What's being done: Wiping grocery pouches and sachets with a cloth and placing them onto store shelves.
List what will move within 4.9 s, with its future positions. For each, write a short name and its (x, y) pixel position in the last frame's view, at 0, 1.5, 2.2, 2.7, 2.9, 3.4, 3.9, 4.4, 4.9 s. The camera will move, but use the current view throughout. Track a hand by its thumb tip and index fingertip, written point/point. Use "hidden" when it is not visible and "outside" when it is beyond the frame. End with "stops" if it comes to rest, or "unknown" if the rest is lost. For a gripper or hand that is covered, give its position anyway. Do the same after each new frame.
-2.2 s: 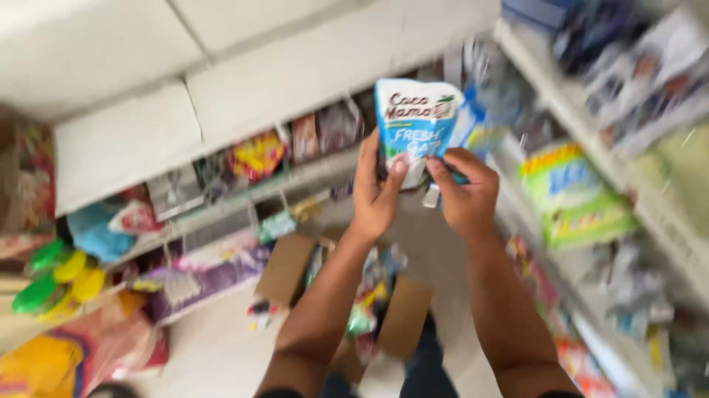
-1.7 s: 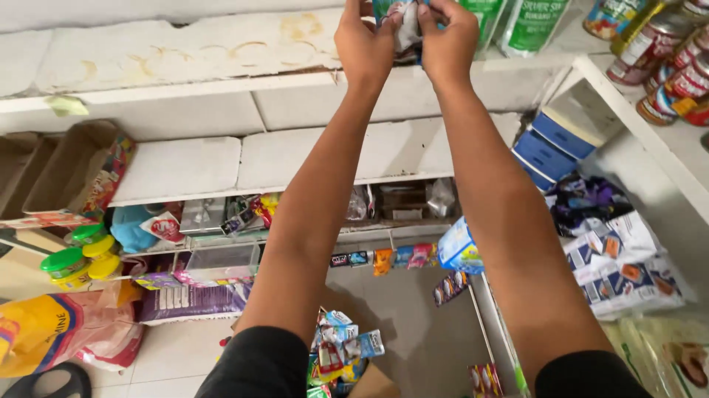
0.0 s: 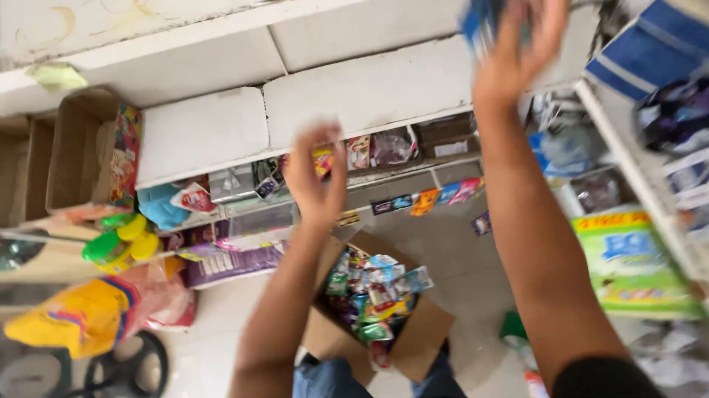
green and white Silver Swan pouch: (376, 331) (382, 273) (388, 269) (361, 292) (360, 330) (359, 349) (358, 353) (359, 370) (361, 386)
small blue and dark gray cloth: hidden (373, 358) (374, 357) (376, 352) (360, 390) (341, 384) (333, 393) (343, 397) outside
left hand: (344, 150)/(337, 127) (389, 295)/(384, 277) (390, 281)/(385, 276) (352, 283)/(351, 285) (352, 319)/(352, 320) (350, 347)/(353, 346) (352, 347)/(354, 346) (354, 362)/(356, 363) (359, 376)/(360, 378)

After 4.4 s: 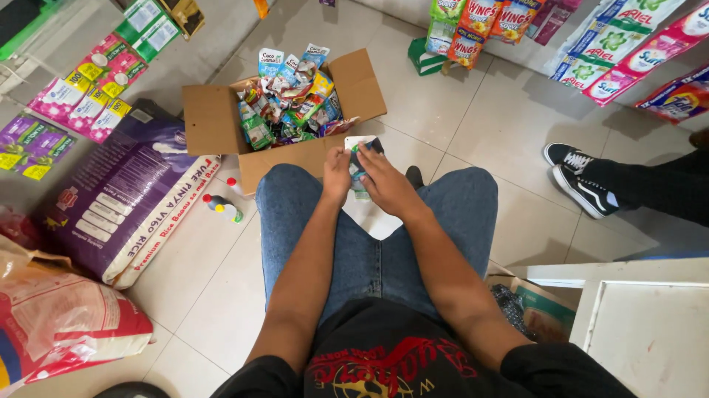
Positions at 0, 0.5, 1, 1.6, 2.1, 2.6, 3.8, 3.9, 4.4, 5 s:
green and white Silver Swan pouch: (359, 161) (375, 170) (373, 172) (377, 178) (351, 144) (352, 143) (352, 141) (348, 141) (374, 158) (356, 150)
small blue and dark gray cloth: (366, 157) (393, 154) (395, 145) (396, 154) (388, 168) (377, 176) (376, 183) (382, 175) (386, 149) (374, 159)
left hand: (346, 152)/(350, 153) (362, 153)/(365, 154) (368, 157)/(369, 156) (372, 163)/(372, 162) (329, 144)/(333, 142) (329, 143)/(331, 143) (352, 146)/(343, 134) (347, 143)/(340, 134) (365, 150)/(367, 142) (345, 144)/(349, 141)
right hand: (364, 179)/(357, 153) (384, 157)/(389, 151) (395, 152)/(395, 140) (396, 166)/(395, 161) (387, 162)/(386, 160) (373, 166)/(373, 176) (372, 175)/(374, 178) (382, 164)/(382, 170) (388, 162)/(381, 143) (376, 167)/(369, 159)

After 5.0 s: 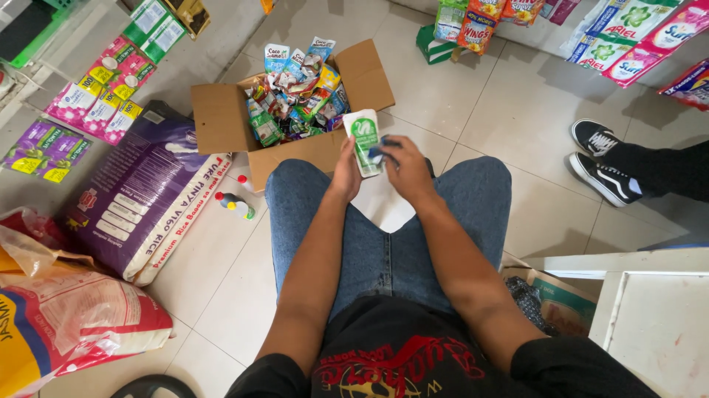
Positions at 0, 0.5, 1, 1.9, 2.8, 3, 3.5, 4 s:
green and white Silver Swan pouch: (364, 142) (360, 138) (379, 151) (376, 149) (364, 133) (371, 136) (356, 136) (377, 152)
small blue and dark gray cloth: (382, 150) (362, 158) (385, 127) (378, 133) (408, 128) (388, 137) (379, 164) (390, 137)
left hand: (353, 136)/(357, 133) (347, 135)/(353, 131) (367, 138)/(377, 132) (360, 137)/(378, 134) (360, 141)/(363, 127) (369, 144)/(368, 132) (350, 138)/(353, 131) (370, 148)/(375, 142)
right hand: (385, 159)/(378, 151) (363, 179)/(361, 168) (386, 153)/(372, 135) (377, 162)/(362, 151) (406, 135)/(422, 115) (385, 146)/(387, 127) (380, 170)/(375, 157) (392, 148)/(394, 137)

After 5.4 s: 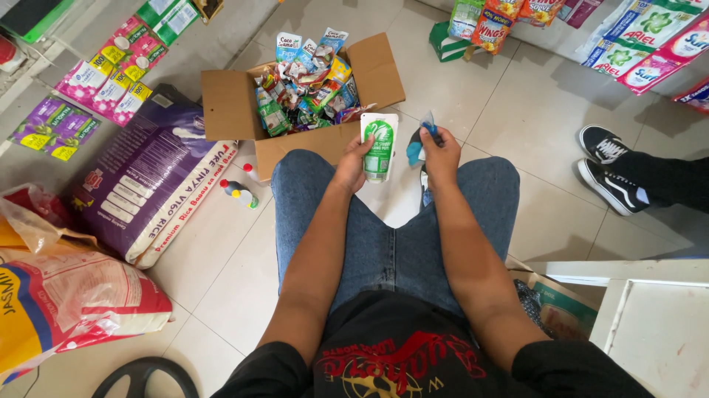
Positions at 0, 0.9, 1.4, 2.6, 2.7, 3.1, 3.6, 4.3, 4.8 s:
green and white Silver Swan pouch: (379, 146) (396, 140) (390, 152) (360, 137) (359, 137) (363, 140) (358, 141) (366, 140) (385, 139)
small blue and dark gray cloth: (422, 140) (411, 143) (402, 125) (370, 161) (369, 162) (392, 143) (365, 155) (371, 159) (406, 149)
left hand: (373, 138)/(377, 134) (406, 174)/(388, 133) (379, 137)/(395, 138) (345, 128)/(376, 130) (348, 129)/(374, 131) (351, 129)/(365, 131) (339, 129)/(366, 135) (345, 127)/(371, 127) (370, 133)/(365, 121)
right hand: (420, 129)/(423, 128) (410, 139)/(410, 134) (400, 139)/(401, 122) (376, 168)/(370, 167) (376, 171)/(370, 169) (388, 146)/(386, 135) (363, 175)/(359, 167) (365, 169)/(366, 156) (392, 149)/(399, 136)

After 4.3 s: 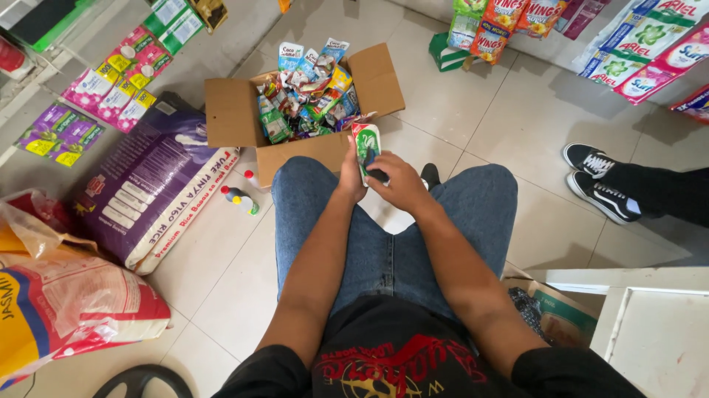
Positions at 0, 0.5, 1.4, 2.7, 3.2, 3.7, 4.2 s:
green and white Silver Swan pouch: (368, 149) (387, 148) (375, 155) (367, 142) (382, 150) (365, 139) (386, 157)
small blue and dark gray cloth: (373, 168) (408, 158) (387, 137) (380, 166) (395, 137) (368, 148) (395, 139)
left hand: (347, 137)/(373, 137) (372, 142)/(367, 130) (359, 138)/(385, 143) (338, 135)/(364, 128) (356, 136)/(385, 133) (341, 133)/(370, 130) (369, 144)/(392, 141)
right hand: (367, 177)/(368, 165) (394, 158)/(400, 145) (382, 169)/(374, 144) (379, 171)/(375, 157) (380, 158)/(389, 130) (361, 176)/(361, 151) (389, 149)/(398, 125)

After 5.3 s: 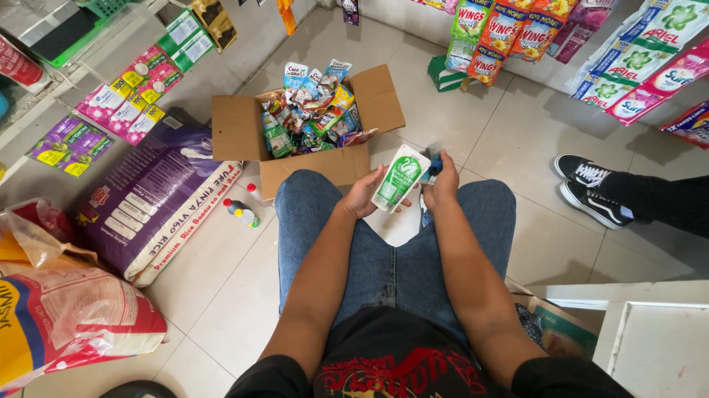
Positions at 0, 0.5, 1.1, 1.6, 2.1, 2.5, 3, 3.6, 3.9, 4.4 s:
green and white Silver Swan pouch: (400, 178) (398, 179) (396, 173) (387, 171) (389, 176) (392, 181) (393, 186) (402, 178) (401, 177) (386, 167)
small blue and dark gray cloth: (432, 164) (423, 166) (429, 158) (408, 156) (411, 162) (424, 152) (410, 160) (423, 155) stops
left hand: (380, 164)/(405, 166) (379, 163)/(405, 167) (372, 158)/(400, 161) (367, 155)/(394, 158) (375, 155)/(401, 167) (384, 162)/(403, 178) (393, 172)/(401, 180) (406, 196)/(407, 187) (406, 197)/(405, 187) (385, 182)/(390, 174)
right hand: (446, 149)/(438, 154) (427, 152)/(424, 150) (447, 151)/(436, 142) (413, 151)/(410, 150) (408, 154)/(407, 155) (427, 149)/(422, 152) (402, 162)/(407, 156) (416, 155)/(423, 151) (418, 154)/(425, 150) (446, 143)/(430, 148)

